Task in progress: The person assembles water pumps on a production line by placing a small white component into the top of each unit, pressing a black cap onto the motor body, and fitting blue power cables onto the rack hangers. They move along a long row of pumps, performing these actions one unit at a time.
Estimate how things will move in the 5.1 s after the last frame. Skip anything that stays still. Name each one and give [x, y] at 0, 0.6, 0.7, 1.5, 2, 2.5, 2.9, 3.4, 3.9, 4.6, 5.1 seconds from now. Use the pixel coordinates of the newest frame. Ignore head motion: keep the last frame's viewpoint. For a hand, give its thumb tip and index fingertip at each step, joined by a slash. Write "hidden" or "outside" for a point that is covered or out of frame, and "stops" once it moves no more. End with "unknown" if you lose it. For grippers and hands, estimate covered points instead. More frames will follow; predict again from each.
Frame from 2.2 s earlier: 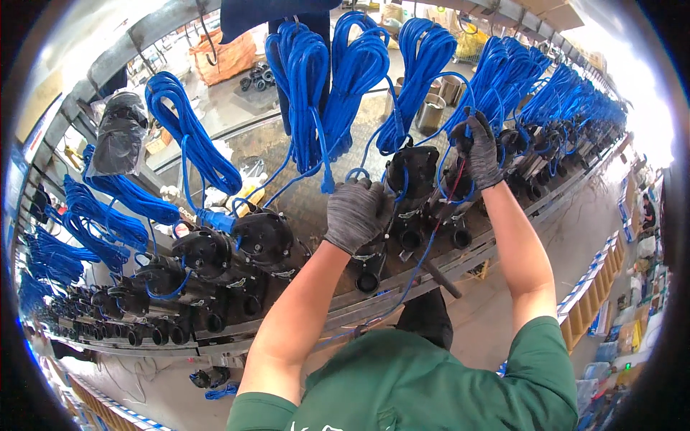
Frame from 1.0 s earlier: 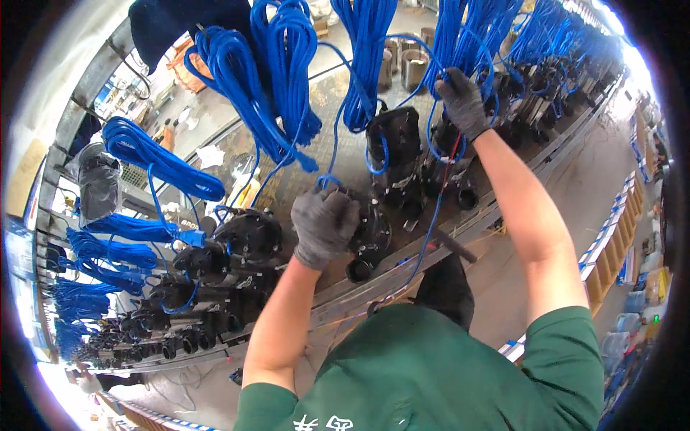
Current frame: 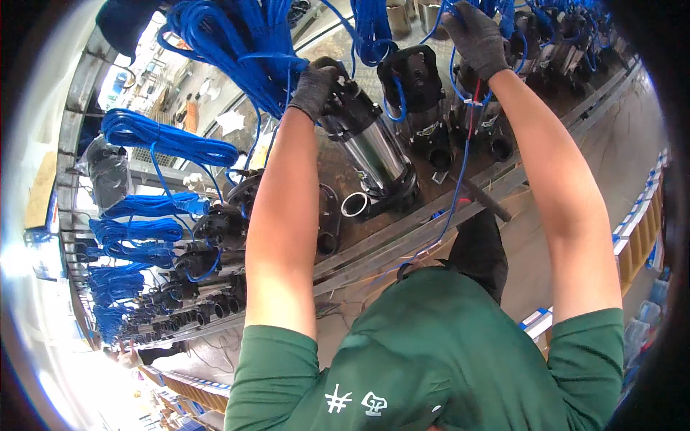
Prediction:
black and steel water pump: [364, 142] [348, 150] [348, 150] [364, 173] [392, 172] [345, 152] [348, 151] [358, 164] [348, 165] [338, 163] [347, 157]
blue power cable with plug: hidden hidden hidden hidden [457, 12] [456, 13] [453, 11] [460, 12] [468, 12] [461, 12] [471, 15]
left hand: [339, 70]/[346, 71] [306, 84]/[311, 84] [307, 87]/[312, 87] [335, 128]/[330, 123] [389, 154]/[389, 128] [302, 96]/[307, 89] [311, 91]/[312, 85] [346, 102]/[339, 95] [336, 134]/[318, 130] [398, 206]/[402, 187] [403, 207]/[401, 199]

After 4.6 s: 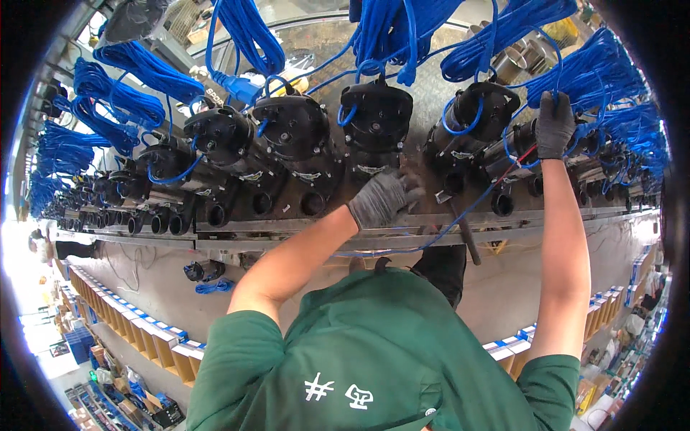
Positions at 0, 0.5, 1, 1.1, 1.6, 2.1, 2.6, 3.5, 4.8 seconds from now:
hammer with dark handle: [461, 224] [461, 224] [461, 224] [461, 224] [461, 224] [462, 230] [453, 222] [390, 220] hidden
left hand: [408, 205]/[422, 191] [403, 207]/[404, 199] [402, 203]/[409, 193] [407, 202]/[418, 190] [410, 198]/[415, 188] [460, 238]/[462, 227] [466, 260]/[462, 254] [353, 249]/[364, 243] [393, 205]/[396, 199]

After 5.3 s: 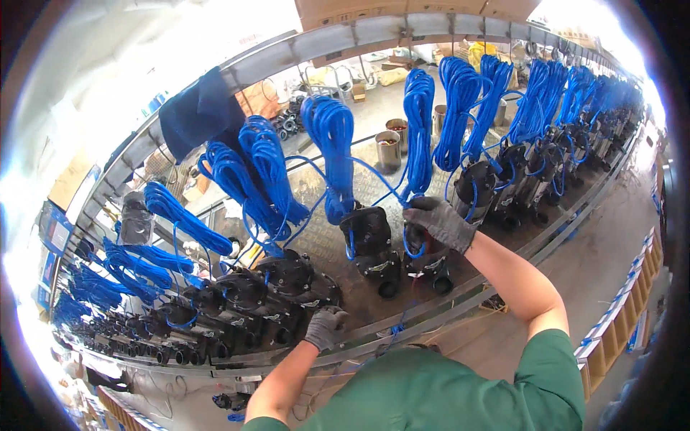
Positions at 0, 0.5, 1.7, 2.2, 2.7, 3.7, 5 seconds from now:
black and steel water pump: [299, 282] [313, 286] [306, 290] [304, 289] [303, 292] [314, 284] [318, 281]
red and blue test lead: [422, 259] [431, 273] hidden hidden [447, 243] [477, 233] [447, 247]
blue power cable with plug: [405, 205] [408, 212] [371, 213] stops
blue power cable with plug: hidden [407, 195] hidden [429, 168] [418, 179] [472, 180] [423, 188]
left hand: [342, 325]/[344, 316] [292, 246]/[286, 245] [296, 245]/[287, 246] [299, 245]/[289, 242] [290, 252]/[282, 249] [284, 251]/[279, 251] [285, 247]/[278, 245]
right hand: [405, 214]/[405, 217] [406, 223]/[399, 227] [503, 157]/[498, 147] [439, 167]/[427, 160] [418, 190]/[416, 182] [472, 187]/[460, 181] [421, 199]/[417, 180]

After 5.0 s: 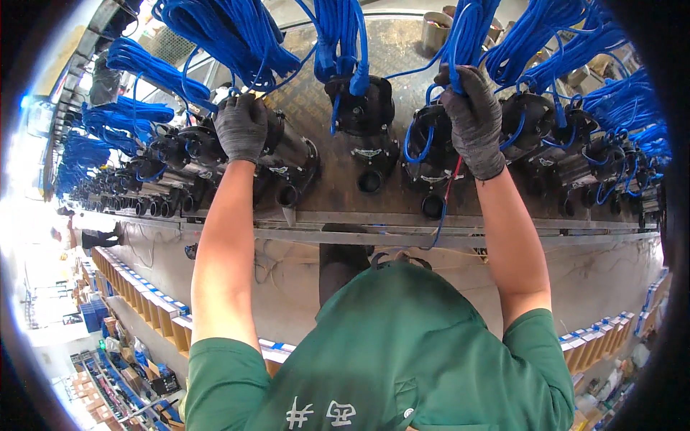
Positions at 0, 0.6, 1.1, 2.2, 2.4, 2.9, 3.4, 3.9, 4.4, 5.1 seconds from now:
black and steel water pump: [275, 151] [279, 159] [262, 147] stops
black and steel water pump: [363, 127] hidden hidden [339, 113] [340, 113] [341, 113] [356, 134] [369, 178] [342, 134] [353, 143]
red and blue test lead: [455, 175] [470, 187] [490, 188] [487, 216] [506, 221] [514, 226] [483, 226] [482, 216] [478, 202] [481, 192]
blue power cable with plug: [456, 82] [438, 83] [446, 82] [449, 82] [476, 95] [490, 104] [437, 77] [438, 78] [443, 76] [447, 79]
left hand: [259, 101]/[253, 97] [280, 116]/[278, 99] [389, 86]/[377, 81] [319, 48]/[326, 47] [320, 48]/[327, 46] [323, 47]/[330, 44] [337, 72]/[341, 68] [374, 152]/[373, 134] [322, 66]/[319, 63] [347, 63]/[336, 61]
right hand: [448, 95]/[452, 67] [431, 90]/[437, 79] [439, 91]/[451, 84] [446, 97]/[455, 82] [474, 133]/[483, 126] [494, 158]/[498, 160] [438, 87]/[446, 84] [438, 89]/[444, 80] [442, 88]/[445, 73] [444, 89]/[448, 77]

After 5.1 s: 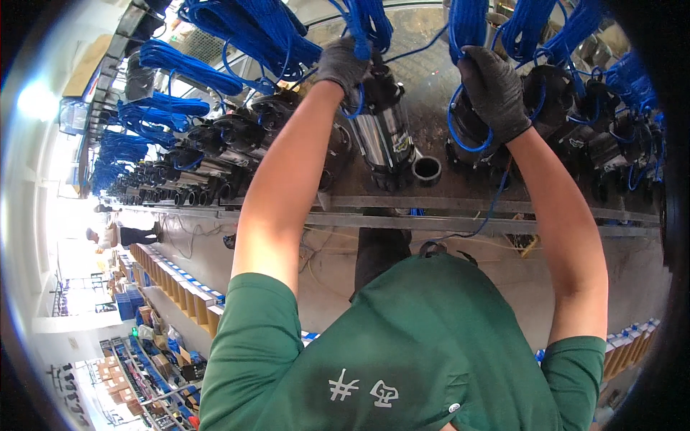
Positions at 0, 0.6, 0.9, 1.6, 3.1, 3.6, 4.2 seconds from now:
black and steel water pump: [382, 127] [363, 131] [362, 139] [364, 126] [352, 157] [355, 148] [360, 118]
blue power cable with plug: [461, 54] [465, 61] [488, 73] [483, 72] [497, 59] [491, 61] [513, 96]
left hand: [368, 50]/[358, 49] [385, 106]/[366, 94] [375, 103]/[357, 94] [394, 172]/[397, 159] [377, 141]/[365, 122] [364, 120]/[353, 108] [342, 83]/[336, 77]
right hand: [460, 64]/[462, 52] [468, 75]/[467, 55] [474, 98]/[476, 56] [471, 73]/[481, 59] [499, 69]/[491, 56] [492, 74]/[491, 57] [512, 113]/[507, 103]

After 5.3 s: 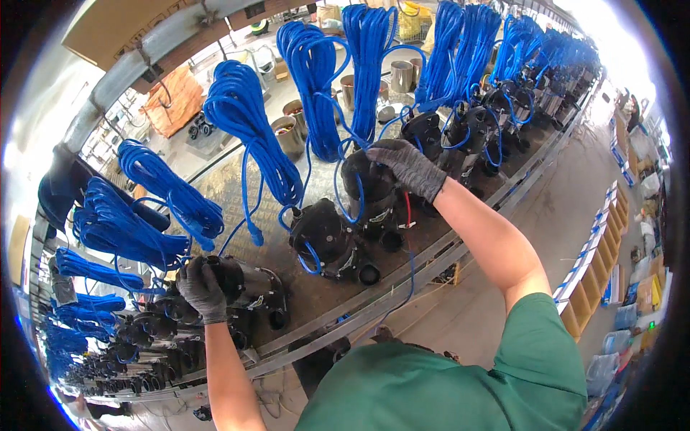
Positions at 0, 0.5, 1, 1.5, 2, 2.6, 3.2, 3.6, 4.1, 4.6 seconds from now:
black and steel water pump: [329, 242] [329, 242] [329, 242] [329, 242] [329, 242] [328, 243] [306, 249] [291, 248] [289, 252] [283, 256]
red and blue test lead: [409, 210] [392, 218] [389, 215] [400, 213] [396, 226] [392, 231] [393, 230] [392, 232] [394, 232] [397, 238]
blue power cable with plug: [367, 147] [367, 154] [358, 147] [367, 139] [377, 147] [371, 150] [375, 149] [374, 151] [379, 153] [372, 151]
left hand: [205, 264]/[199, 258] [204, 265]/[198, 258] [203, 265]/[198, 259] [202, 266]/[199, 259] [217, 260]/[208, 251] [331, 208]/[318, 211] [277, 211]/[273, 212] [239, 205]/[239, 201] [236, 194]/[239, 199] [229, 197]/[235, 201]
right hand: [371, 154]/[367, 157] [370, 159]/[361, 154] [360, 159]/[352, 157] [362, 156]/[358, 140] [364, 160]/[366, 156] [366, 156]/[371, 153] [370, 158]/[375, 156] [369, 156]/[374, 153] [368, 154]/[372, 149] [360, 154]/[367, 146]

